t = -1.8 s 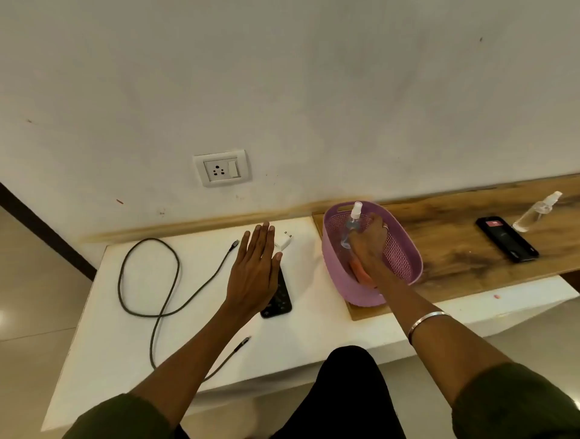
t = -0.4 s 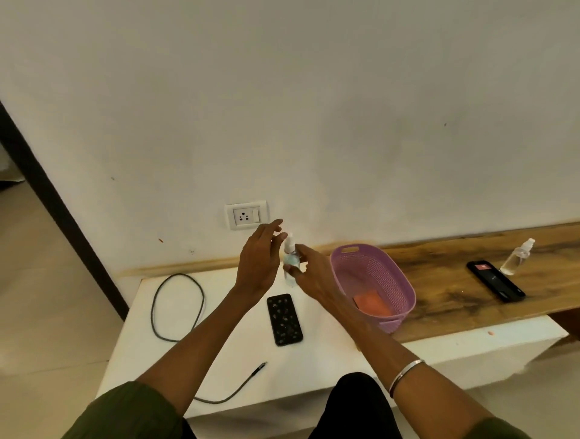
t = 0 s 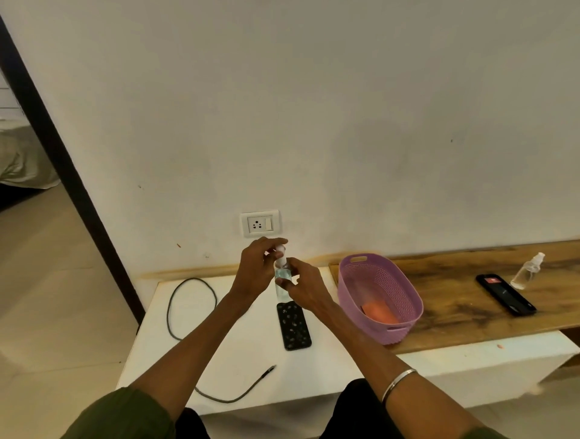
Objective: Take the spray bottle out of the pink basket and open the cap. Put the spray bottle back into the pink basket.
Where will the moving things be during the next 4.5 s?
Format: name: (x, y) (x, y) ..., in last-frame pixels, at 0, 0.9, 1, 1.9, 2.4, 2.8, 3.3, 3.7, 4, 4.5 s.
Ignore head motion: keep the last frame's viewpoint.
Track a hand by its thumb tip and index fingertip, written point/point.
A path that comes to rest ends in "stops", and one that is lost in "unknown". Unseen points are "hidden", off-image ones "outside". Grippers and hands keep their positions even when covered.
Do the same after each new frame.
clear spray bottle with white nozzle: (283, 276) (285, 277) (287, 276) (286, 270) (286, 273) (286, 272) (292, 267) (290, 273) (295, 273) (307, 280)
small clear bottle cap: (280, 251) (282, 252) (281, 251) (283, 244) (288, 244) (283, 246) (285, 244) (281, 241) (270, 240) (260, 257)
left hand: (274, 251)/(283, 241) (280, 250)/(284, 252) (282, 249)/(285, 251) (287, 247)/(284, 239) (289, 246)/(288, 237) (286, 251)/(292, 248) (290, 247)/(292, 243) (290, 242)/(280, 237) (276, 239)/(271, 236) (264, 260)/(265, 256)
right hand: (276, 278)/(282, 264) (272, 278)/(281, 269) (273, 275)/(282, 270) (274, 269)/(285, 259) (276, 273)/(285, 263) (276, 274)/(285, 262) (280, 267)/(286, 255) (277, 275)/(288, 264) (287, 274)/(297, 260) (302, 277)/(318, 247)

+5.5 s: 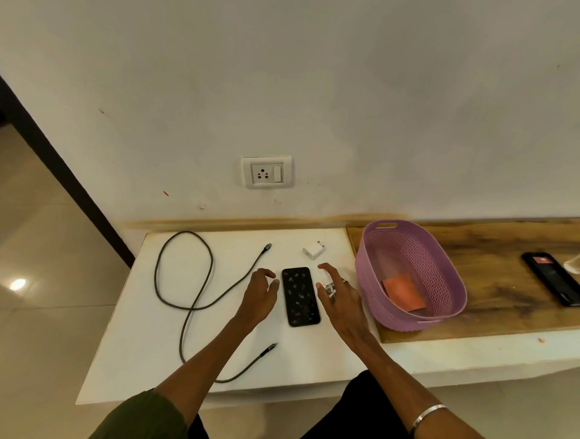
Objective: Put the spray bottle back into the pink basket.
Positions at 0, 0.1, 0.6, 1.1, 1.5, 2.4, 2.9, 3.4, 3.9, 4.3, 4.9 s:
clear spray bottle with white nozzle: (330, 289) (331, 288) (333, 286) (349, 276) (351, 280) (326, 293) (330, 294) (334, 283) (343, 299) (358, 298) (395, 248)
small clear bottle cap: (271, 280) (272, 279) (276, 278) (328, 274) (330, 274) hidden hidden hidden hidden (339, 287) hidden
left hand: (278, 286)/(274, 278) (293, 296)/(275, 274) (275, 292)/(276, 272) (333, 276)/(335, 273) (343, 286)/(332, 264) (298, 326)/(285, 264) (297, 327)/(286, 265) (298, 326)/(286, 266) (297, 327)/(286, 265) (310, 304)/(299, 267) (335, 282)/(344, 265)
right hand: (318, 283)/(322, 262) (319, 282)/(323, 261) (322, 278)/(327, 260) (336, 265)/(346, 246) (340, 270)/(350, 249) (314, 291)/(317, 267) (320, 294)/(323, 272) (323, 280)/(326, 258) (329, 293)/(335, 270) (340, 294)/(351, 287) (385, 246)/(395, 235)

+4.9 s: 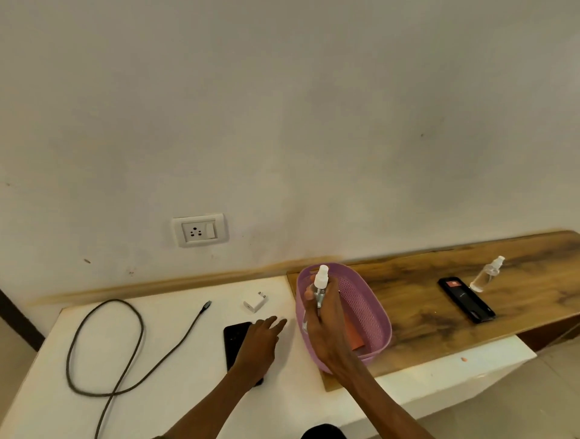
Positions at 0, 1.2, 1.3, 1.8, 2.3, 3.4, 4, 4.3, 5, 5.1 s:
clear spray bottle with white nozzle: (319, 293) (272, 306) (268, 307) (244, 312) (233, 329) (218, 327) (223, 332) (242, 317) (331, 267) (332, 267)
small clear bottle cap: hidden (246, 259) (243, 258) (242, 269) (233, 273) (222, 258) (228, 261) (238, 258) (334, 237) (337, 242)
left hand: (276, 333)/(283, 314) (245, 257)/(247, 250) (242, 259)/(246, 253) (240, 270)/(245, 262) (227, 273)/(241, 270) (222, 251)/(231, 243) (221, 257)/(240, 248) (234, 259)/(240, 251) (242, 289)/(248, 286) (245, 304)/(249, 301)
right hand: (308, 293)/(320, 280) (260, 300)/(267, 286) (254, 302)/(262, 287) (232, 303)/(237, 288) (224, 298)/(224, 297) (211, 285)/(210, 284) (217, 288)/(214, 280) (230, 287)/(229, 279) (317, 261)/(328, 248) (318, 265)/(329, 254)

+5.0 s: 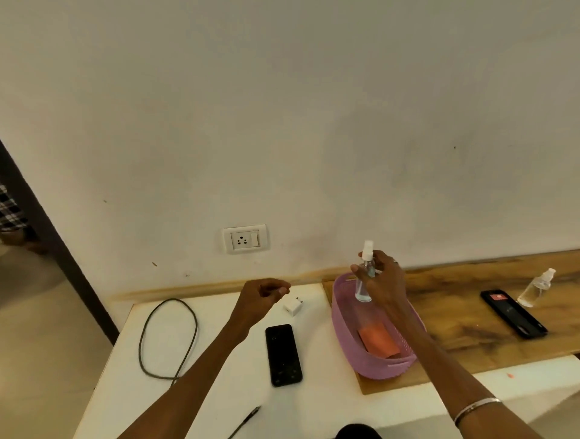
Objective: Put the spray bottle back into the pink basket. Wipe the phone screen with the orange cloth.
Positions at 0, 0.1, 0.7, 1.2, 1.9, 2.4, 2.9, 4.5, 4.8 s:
clear spray bottle with white nozzle: (365, 272) (366, 273) (356, 294) stops
small clear bottle cap: (368, 246) (370, 251) (360, 277) stops
orange cloth: (378, 340) (378, 340) (378, 340) (378, 340) (374, 340) (372, 341) (341, 270) (297, 372) (295, 363)
left hand: (284, 291)/(290, 288) (286, 305)/(290, 302) (284, 370)/(271, 312) (280, 377)/(267, 315) (278, 379)/(256, 321) (280, 387)/(261, 326) (283, 391)/(263, 327) (282, 387)/(269, 325) (283, 387)/(269, 322)
right hand: (352, 267)/(362, 256) (352, 272)/(363, 262) (348, 297)/(356, 289) (361, 305)/(367, 286) (370, 327)/(370, 315) (377, 322)/(378, 321) (343, 276)/(347, 272) (296, 391)/(283, 377) (299, 378)/(280, 368)

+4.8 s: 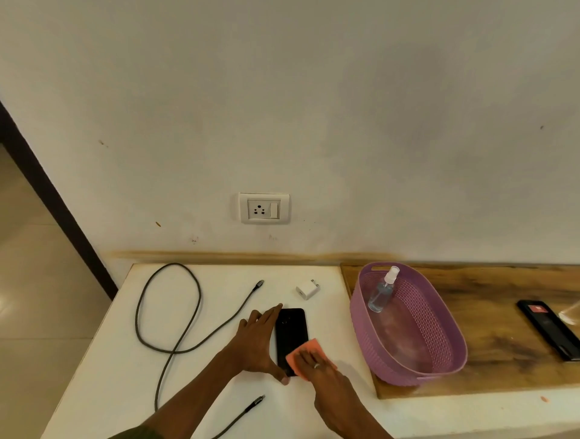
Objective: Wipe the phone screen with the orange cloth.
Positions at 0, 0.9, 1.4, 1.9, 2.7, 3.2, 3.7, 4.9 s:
orange cloth: (308, 356) (295, 313) (290, 344) (292, 358) (305, 340) (293, 340) (295, 321) (296, 318)
right hand: (311, 372)/(290, 358) (280, 329)/(290, 318) (292, 372)/(272, 344) (283, 388)/(270, 369) (315, 339)/(311, 322) (289, 352)/(288, 333) (281, 336)/(293, 317) (282, 346)/(287, 328)

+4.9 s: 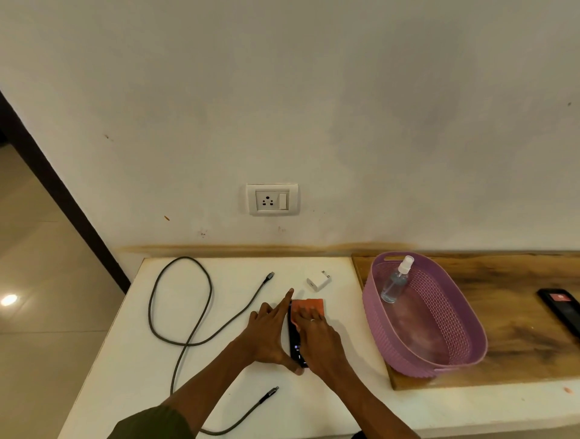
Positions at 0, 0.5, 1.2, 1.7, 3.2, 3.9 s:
orange cloth: (307, 310) (311, 320) (307, 336) (316, 346) (299, 331) (309, 307)
right hand: (294, 338)/(299, 320) (300, 351)/(308, 338) (308, 372)/(296, 346) (323, 380)/(305, 349) (299, 351)/(288, 330) (312, 323)/(308, 311)

